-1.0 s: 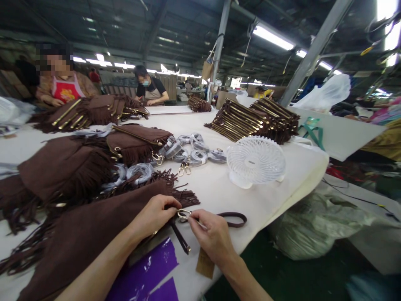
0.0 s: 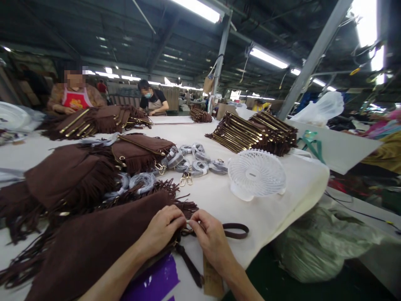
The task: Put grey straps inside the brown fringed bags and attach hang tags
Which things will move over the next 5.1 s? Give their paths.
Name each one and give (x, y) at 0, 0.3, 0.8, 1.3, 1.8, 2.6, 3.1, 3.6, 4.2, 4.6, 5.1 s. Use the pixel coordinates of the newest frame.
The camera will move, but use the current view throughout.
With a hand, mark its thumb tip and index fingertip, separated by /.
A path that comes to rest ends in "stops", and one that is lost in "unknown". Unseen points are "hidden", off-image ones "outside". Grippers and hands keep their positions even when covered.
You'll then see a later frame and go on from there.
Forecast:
brown fringed bag: (103, 245) (102, 245) (103, 244) (102, 243) (99, 245) (96, 243) (91, 246) (91, 245) (97, 241) (96, 242) (92, 243)
brown cardboard hang tag: (213, 278) (212, 272) (213, 268) (213, 267) (211, 274) (203, 275) (204, 268) (198, 250) (194, 251) (192, 254) (183, 241)
left hand: (185, 219)/(183, 230) (184, 223)/(179, 226) (183, 220)/(178, 231) (176, 230)/(182, 226) (173, 226)/(179, 225) (170, 227)/(180, 228) (172, 210)/(173, 216) (176, 216)/(179, 217) (175, 219)/(175, 223) (174, 221)/(174, 225) (172, 219)/(173, 218)
right hand: (192, 222)/(192, 230) (188, 221)/(186, 226) (190, 223)/(190, 230) (194, 227)/(195, 234) (190, 234)/(188, 241) (184, 230)/(181, 237) (185, 221)/(182, 226) (178, 214)/(181, 218) (179, 214)/(179, 218) (181, 216)/(178, 221) (188, 210)/(188, 210)

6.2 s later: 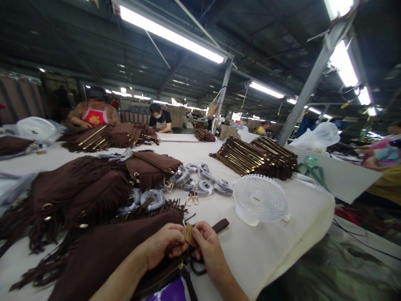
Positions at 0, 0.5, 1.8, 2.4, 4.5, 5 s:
brown fringed bag: (113, 256) (114, 254) (120, 252) (112, 262) outside outside
brown cardboard hang tag: (190, 235) (190, 238) (198, 234) (189, 229) hidden hidden
brown fringed bag: (152, 167) (152, 167) (152, 167) (152, 167) (138, 170) (148, 164)
left hand: (184, 242)/(185, 243) (187, 232)/(179, 236) (194, 246)/(207, 233) (188, 222)/(182, 226) (122, 175)/(132, 171) (159, 144)/(157, 146)
right hand: (192, 227)/(195, 234) (194, 235)/(195, 238) (198, 238)/(193, 234) (205, 234)/(199, 238) unknown

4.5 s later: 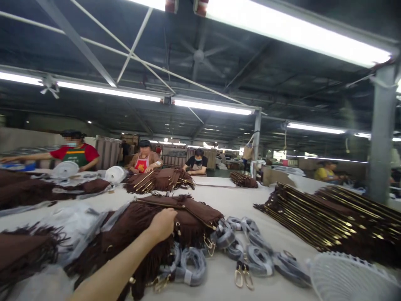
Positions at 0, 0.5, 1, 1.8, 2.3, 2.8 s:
brown fringed bag: (180, 217) (191, 210) (192, 221) outside outside hidden
left hand: (170, 222)/(177, 217) (202, 191)/(200, 194) (183, 151)/(184, 154) outside outside unknown

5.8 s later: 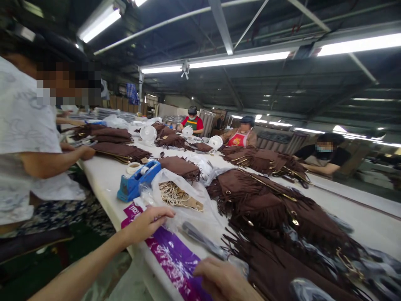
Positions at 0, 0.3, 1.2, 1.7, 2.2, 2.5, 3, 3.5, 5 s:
brown fringed bag: (285, 272) (285, 272) (285, 272) (285, 272) (285, 272) (285, 272) (285, 272) (285, 272) outside
coiled grey strap: (310, 291) (310, 291) (310, 291) (310, 291) (310, 291) (310, 291) outside outside outside
left hand: (167, 218)/(174, 219) (169, 222)/(179, 223) (176, 224)/(185, 223) unknown
right hand: (206, 279)/(195, 283) (184, 234)/(181, 232) (248, 298)/outside unknown

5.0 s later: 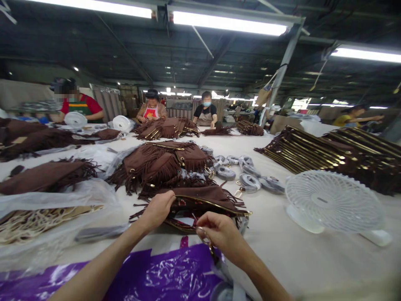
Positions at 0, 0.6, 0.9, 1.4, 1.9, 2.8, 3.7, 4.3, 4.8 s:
coiled grey strap: (226, 291) (203, 261) (202, 258) (202, 260) (203, 257) (199, 257) stops
left hand: (174, 197)/(174, 206) (170, 195)/(170, 203) (169, 197)/(171, 199) (166, 215)/(174, 214) (168, 202)/(171, 200) (165, 210)/(174, 207) (167, 210)/(173, 209) (164, 216)/(176, 213) (169, 212)/(172, 219)
right hand: (200, 232)/(197, 233) (181, 218)/(175, 218) (176, 221)/(173, 222) (175, 222)/(174, 221) (179, 219)/(178, 223) (176, 213)/(174, 213) (180, 218)/(180, 223) (179, 219)/(176, 223) (178, 217)/(177, 222)

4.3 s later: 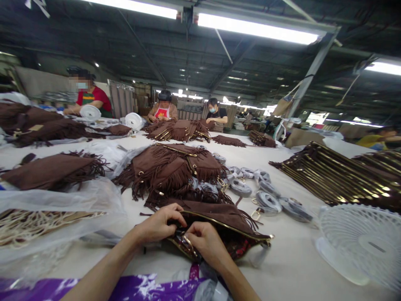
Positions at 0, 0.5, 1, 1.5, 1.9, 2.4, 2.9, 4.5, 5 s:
brown fringed bag: (216, 228) (216, 228) (215, 225) (214, 225) (214, 225) (214, 225) (214, 225) (207, 229) (205, 224)
coiled grey strap: (211, 293) (212, 293) (208, 285) (209, 278) (209, 277) (208, 280) (206, 280) hidden hidden
left hand: (172, 232)/(186, 231) (179, 229)/(181, 237) (180, 217)/(185, 222) (194, 223)/(190, 223) (195, 226)/(192, 230) (195, 224)/(191, 232) (194, 223)/(191, 231) (181, 222)/(189, 219) (173, 231)/(188, 224)
right hand: (189, 237)/(185, 241) (187, 235)/(186, 240) (203, 226)/(200, 222) (200, 225)/(196, 226) (202, 222)/(196, 227) (199, 222)/(193, 229) (197, 221)/(193, 229) unknown

